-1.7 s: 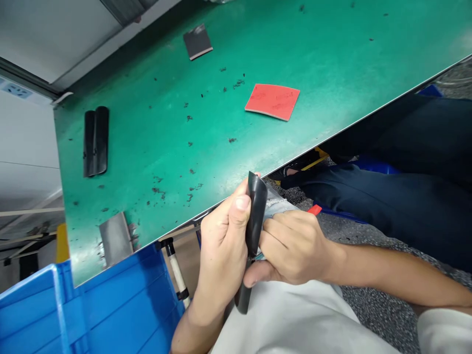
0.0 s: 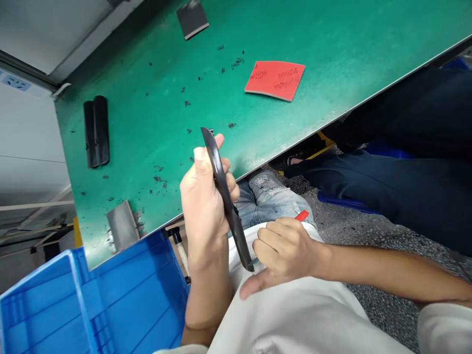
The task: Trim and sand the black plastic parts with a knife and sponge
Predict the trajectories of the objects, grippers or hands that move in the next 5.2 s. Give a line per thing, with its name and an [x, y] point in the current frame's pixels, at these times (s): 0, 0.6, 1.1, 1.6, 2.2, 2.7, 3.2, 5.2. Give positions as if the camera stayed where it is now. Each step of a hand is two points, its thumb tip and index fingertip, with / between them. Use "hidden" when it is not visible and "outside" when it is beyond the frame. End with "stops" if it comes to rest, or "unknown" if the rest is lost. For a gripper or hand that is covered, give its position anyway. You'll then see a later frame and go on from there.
long black plastic part: [226, 201] [210, 194] [182, 200] [162, 215] [138, 201] [144, 178] [157, 178] hidden
red-handled knife: [279, 239] [286, 234] [258, 240] [230, 246] [235, 227] [239, 210] [247, 203] [289, 215]
left hand: [204, 139]/[229, 139] [164, 141]/[189, 138] [142, 171]/[139, 173] [113, 192]/[121, 195] [55, 201]/[118, 164] [99, 161]/[120, 128] [118, 153]/[148, 166] unknown
right hand: [236, 296]/[270, 257] [251, 254]/[281, 254] [241, 226]/[228, 246] [222, 209]/[207, 264] [210, 247]/[202, 262] [221, 241]/[200, 235] [196, 244]/[236, 230] [210, 300]/[265, 252]

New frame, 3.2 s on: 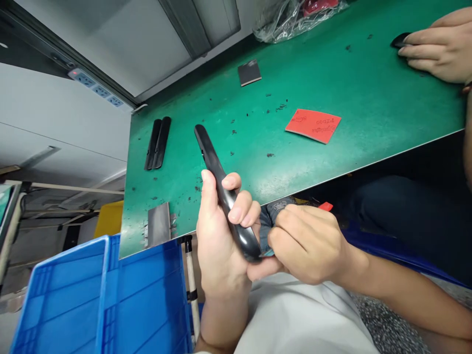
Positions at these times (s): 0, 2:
red-handled knife: [296, 229] [337, 248]
right hand: [260, 255]/[279, 251] [278, 304]/[309, 277]

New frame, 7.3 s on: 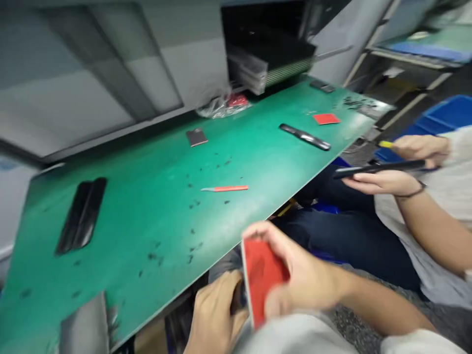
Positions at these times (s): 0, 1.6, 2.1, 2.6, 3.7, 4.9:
long black plastic part: [239, 296] [227, 256] [221, 281] [157, 350] outside [175, 298]
red and gray sanding sponge: [264, 277] [285, 223] [223, 265] [225, 244] [191, 238] [234, 279]
left hand: [250, 305]/[245, 279] [219, 221]/[220, 219] [224, 240]/[227, 229] [158, 283]/[165, 257] outside/[224, 341] [168, 230]/[171, 251]
right hand: [251, 261]/[240, 220] [291, 210]/[269, 205] [226, 263]/[209, 241] [228, 242]/[211, 241] [215, 264]/[187, 261] [249, 302]/[219, 263]

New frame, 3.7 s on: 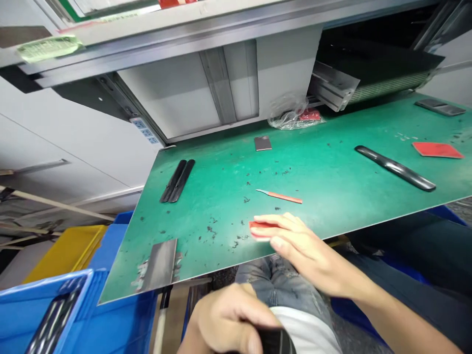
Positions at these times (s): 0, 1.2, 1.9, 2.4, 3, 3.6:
long black plastic part: [270, 342] [237, 273] [216, 259] [204, 251] [272, 286] [265, 298]
red and gray sanding sponge: [265, 231] [288, 290] [252, 261] [273, 295] [309, 224] [310, 242]
left hand: [259, 338]/[277, 340] [242, 216]/[242, 234] unknown
right hand: [283, 264]/[259, 248] [303, 322]/[274, 266] [248, 335]/[228, 302] outside/[254, 304] [304, 226]/[289, 215] [317, 228]/[293, 215]

